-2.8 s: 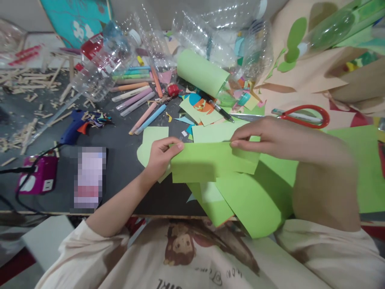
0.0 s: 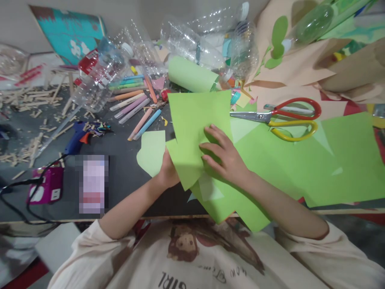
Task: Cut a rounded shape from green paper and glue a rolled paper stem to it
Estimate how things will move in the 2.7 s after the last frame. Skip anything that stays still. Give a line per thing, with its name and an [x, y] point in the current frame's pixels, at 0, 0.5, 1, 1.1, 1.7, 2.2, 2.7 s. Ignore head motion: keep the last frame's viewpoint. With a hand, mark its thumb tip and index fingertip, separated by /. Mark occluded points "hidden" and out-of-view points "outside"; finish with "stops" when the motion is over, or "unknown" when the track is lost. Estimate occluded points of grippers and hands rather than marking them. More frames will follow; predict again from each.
bright green paper sheet: [197, 135] [203, 132] [192, 134] [192, 134] [189, 123] [169, 106] [150, 110]
right hand: [201, 157]/[195, 149] [205, 158]/[192, 151] [198, 167]/[182, 156] [202, 163]/[184, 153] [208, 152]/[193, 142] [215, 150]/[214, 160] [295, 128]/[286, 111]

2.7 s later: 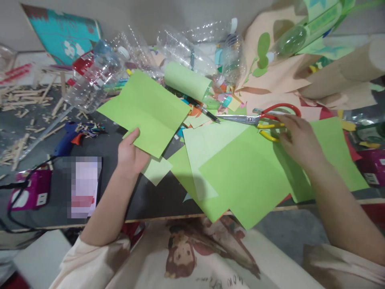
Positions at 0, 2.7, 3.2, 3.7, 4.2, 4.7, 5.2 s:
bright green paper sheet: [146, 112] [165, 108] [165, 114] [166, 112] [170, 117] [180, 122] [178, 123]
scissors with red and yellow handles: [262, 120] [232, 177] [230, 177] [229, 177] [230, 180] [228, 181] [226, 182]
left hand: [141, 128]/[146, 121] [152, 139]/[160, 132] [151, 138]/[160, 130] [151, 139]/[159, 135] [157, 141]/[160, 132] [170, 149]/[165, 138] [169, 148]/[165, 139]
right hand: [281, 130]/[273, 115] [229, 183]/[220, 185] [229, 183]/[217, 187] [225, 184]/[216, 185] [224, 186]/[217, 184] unknown

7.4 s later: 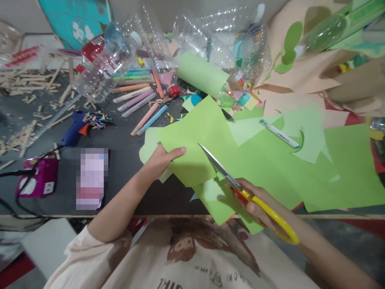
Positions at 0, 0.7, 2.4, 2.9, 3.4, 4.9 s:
bright green paper sheet: [200, 143] [201, 150] [204, 156] [206, 160] [206, 158] [223, 156]
scissors with red and yellow handles: [244, 193] [234, 192] hidden [230, 194] hidden hidden
left hand: [189, 149]/[188, 139] [189, 154]/[184, 142] [190, 155]/[189, 146] [193, 155]/[194, 134] [195, 156]/[195, 134] [187, 144]/[171, 118]
right hand: [245, 205]/[226, 192] [247, 205]/[222, 199] unknown

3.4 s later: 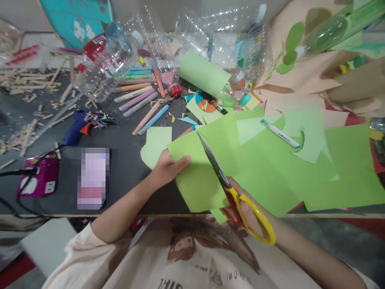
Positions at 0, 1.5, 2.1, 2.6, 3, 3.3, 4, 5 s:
bright green paper sheet: [208, 157] [224, 156] [224, 156] [232, 153] [248, 145] [237, 139] [192, 136] [194, 139]
bright green paper offcut: hidden [189, 156] [193, 150] [179, 147] [190, 152] [192, 154] [195, 175] [195, 175]
left hand: [197, 156]/[196, 134] [188, 144]/[172, 117] [183, 144]/[187, 140] [170, 135]/[174, 131] [183, 145]/[190, 137] [194, 148]/[189, 130] [192, 134]/[185, 119] [191, 135]/[187, 123]

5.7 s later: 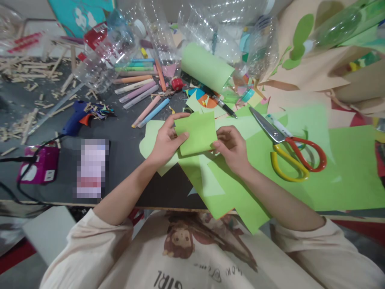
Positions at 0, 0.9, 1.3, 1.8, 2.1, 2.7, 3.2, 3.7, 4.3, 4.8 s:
bright green paper sheet: [196, 134] [200, 148] [200, 149] [199, 150] [199, 150] [199, 150] [201, 151] [198, 166] [205, 138] [207, 131]
left hand: [197, 133]/[189, 117] [199, 140]/[198, 134] [198, 140]/[199, 135] [197, 139]/[199, 136] [197, 140]/[199, 132] [197, 140]/[199, 137] [198, 140]/[200, 132] [199, 153]/[203, 153] [202, 143]/[193, 119] [194, 134]/[185, 118]
right hand: [211, 142]/[216, 137] [210, 137]/[213, 142] [209, 136]/[212, 140] [208, 136]/[211, 141] [208, 136]/[211, 141] [211, 135]/[212, 141] [214, 134]/[215, 143] [201, 153]/[206, 158] [214, 132]/[223, 139] [215, 131]/[225, 139]

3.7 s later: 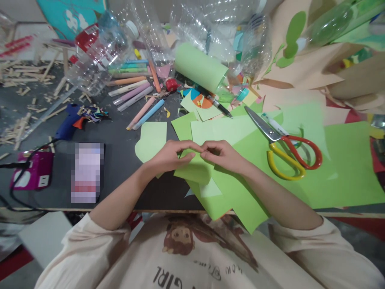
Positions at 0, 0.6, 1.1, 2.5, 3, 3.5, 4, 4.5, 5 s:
bright green paper sheet: [194, 167] [200, 139] [202, 132] [203, 130] [202, 132] [207, 125] [205, 126] [206, 126] [208, 124]
left hand: [195, 154]/[199, 154] [197, 144]/[188, 120] [189, 135]/[180, 120] [186, 136]/[189, 136] [188, 138]/[189, 119] [192, 137]/[191, 137] [190, 139]/[191, 137] [189, 139]/[192, 136] [191, 139]/[192, 140]
right hand: [196, 155]/[202, 159] [209, 133]/[218, 140] [210, 132]/[220, 140] [212, 130]/[221, 137] [211, 130]/[220, 138] [217, 125]/[224, 134] [216, 127]/[222, 134] [216, 126]/[222, 134] [220, 124]/[224, 132]

